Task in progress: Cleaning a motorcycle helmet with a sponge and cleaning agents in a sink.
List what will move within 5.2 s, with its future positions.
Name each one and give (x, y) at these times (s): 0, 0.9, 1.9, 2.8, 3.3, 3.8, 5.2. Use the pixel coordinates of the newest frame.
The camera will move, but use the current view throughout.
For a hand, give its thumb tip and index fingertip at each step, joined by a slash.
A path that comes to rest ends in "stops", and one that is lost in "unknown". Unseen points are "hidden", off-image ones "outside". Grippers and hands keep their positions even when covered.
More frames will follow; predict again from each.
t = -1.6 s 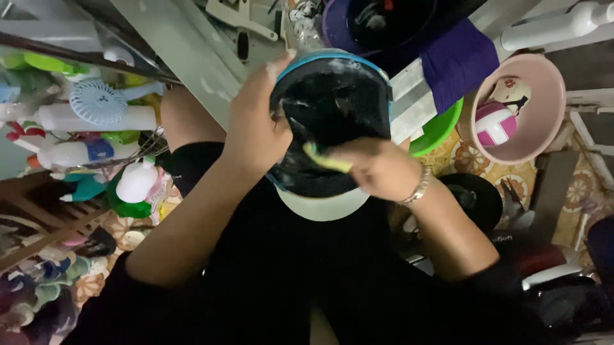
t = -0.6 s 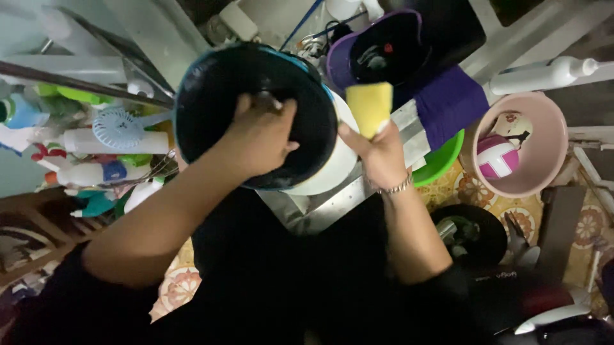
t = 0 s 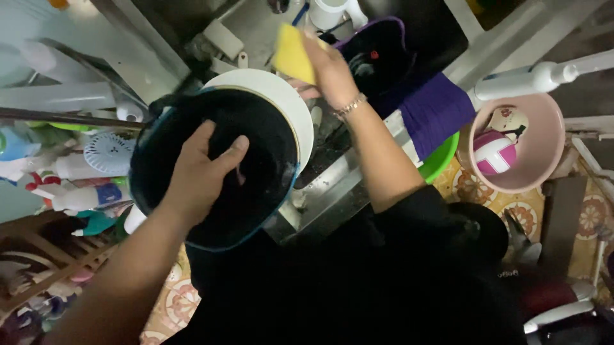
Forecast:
white and blue helmet with black lining: (223, 158) (256, 151) (279, 151) (280, 134) (242, 89) (252, 103) (323, 112)
yellow sponge: (294, 54) hidden (316, 186) (418, 126) (338, 78) (292, 50) (292, 50)
left hand: (245, 140)/(246, 137) (290, 149)/(296, 140) (312, 167)/(309, 160) (294, 153)/(284, 149) (252, 112)/(231, 133) (263, 109)/(256, 102) (329, 129)/(335, 109)
right hand: (307, 37)/(291, 52) (350, 125)/(340, 107) (321, 185)/(315, 174) (426, 134)/(436, 122) (325, 78)/(326, 75) (309, 69)/(302, 65) (378, 148)/(389, 128)

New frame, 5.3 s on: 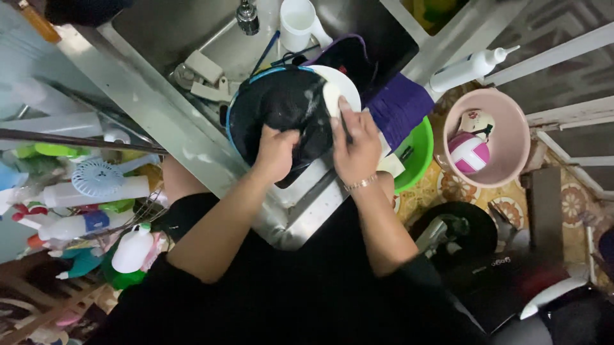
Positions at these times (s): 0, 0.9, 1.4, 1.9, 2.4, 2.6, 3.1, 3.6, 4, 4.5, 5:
white and blue helmet with black lining: (291, 117) (291, 121) (291, 124) (251, 160) (270, 151) (272, 152) (282, 146) (282, 145) (283, 151) (281, 147) (280, 144)
small white scrub brush: (336, 105) (272, 115) (355, 90) (327, 216) (325, 137) (325, 147) (318, 182) (315, 152) (328, 162) (320, 174) (311, 197)
left hand: (296, 136)/(299, 123) (277, 147)/(271, 136) (304, 134)/(300, 116) (312, 165)/(297, 149) (302, 182)/(297, 139) (300, 189)/(296, 139) (299, 195)/(304, 143) (304, 193)/(312, 152) (306, 199)/(306, 153) (297, 201)/(304, 164) (294, 187)/(293, 187)
right hand: (333, 122)/(339, 100) (282, 125)/(281, 116) (344, 110)/(347, 108) (304, 219)/(310, 207) (331, 150)/(333, 140) (327, 166)/(328, 153) (325, 188)/(328, 180) (334, 154)/(333, 142) (332, 179)/(330, 167) (322, 187)/(328, 178) (329, 197)/(327, 185)

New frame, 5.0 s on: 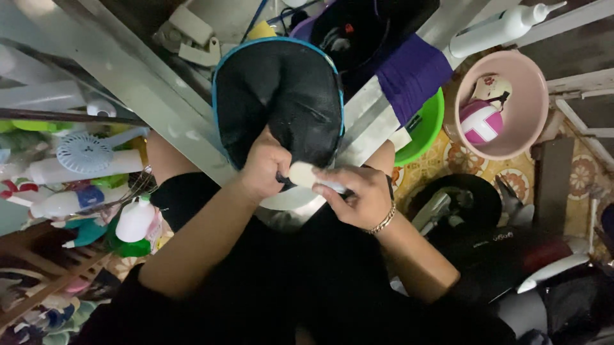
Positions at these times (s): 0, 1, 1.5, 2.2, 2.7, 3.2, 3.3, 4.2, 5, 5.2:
white and blue helmet with black lining: (278, 117) (203, 100) (195, 79) (265, 107) (272, 114) (275, 115) (279, 115) (281, 131) stops
small white scrub brush: (311, 177) (301, 98) (310, 95) (335, 88) (293, 155) (306, 161) (331, 144) (324, 148) (315, 157) (419, 86)
left hand: (294, 164)/(292, 164) (131, 76)/(163, 40) (206, 96)/(225, 76) (289, 161)/(291, 110) (299, 195)/(295, 189) (294, 193)/(296, 160) (295, 202)/(294, 200) (301, 218)/(297, 215) (295, 211)/(301, 208) (295, 201)/(295, 149)
right hand: (331, 178)/(328, 165) (307, 112)/(297, 92) (281, 130)/(271, 115) (348, 112)/(350, 94) (308, 172)/(306, 148) (336, 157)/(336, 132) (336, 169)/(332, 154) (333, 171)/(328, 155) (331, 173)/(329, 152) (396, 109)/(401, 100)

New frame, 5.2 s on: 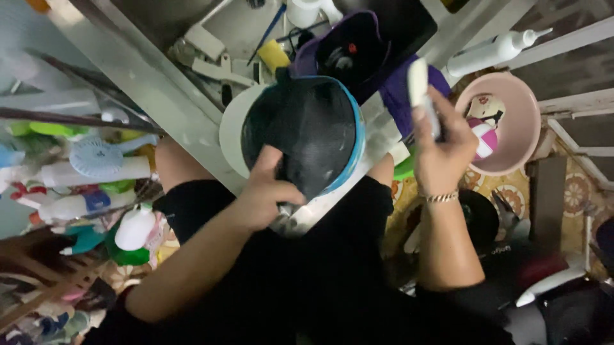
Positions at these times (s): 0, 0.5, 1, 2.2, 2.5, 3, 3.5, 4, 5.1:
white and blue helmet with black lining: (294, 136) (209, 121) (210, 90) (269, 104) (269, 101) (273, 112) (294, 112) (290, 83) (293, 65)
small white scrub brush: (421, 94) (315, 101) hidden (295, 168) (299, 166) (386, 82) hidden hidden hidden
left hand: (304, 200)/(304, 151) (173, 129)/(172, 75) (201, 129)/(203, 106) (249, 152)/(262, 160) (250, 163)/(260, 176) (254, 173)/(277, 180) (276, 165)/(286, 174) outside outside
right hand: (399, 116)/(404, 107) (322, 109)/(322, 102) (278, 139)/(281, 133) (335, 149)/(347, 135) (337, 148)/(348, 132) (377, 100)/(393, 95) (322, 104)/(315, 85) (318, 86)/(318, 75) (324, 63)/(329, 52)

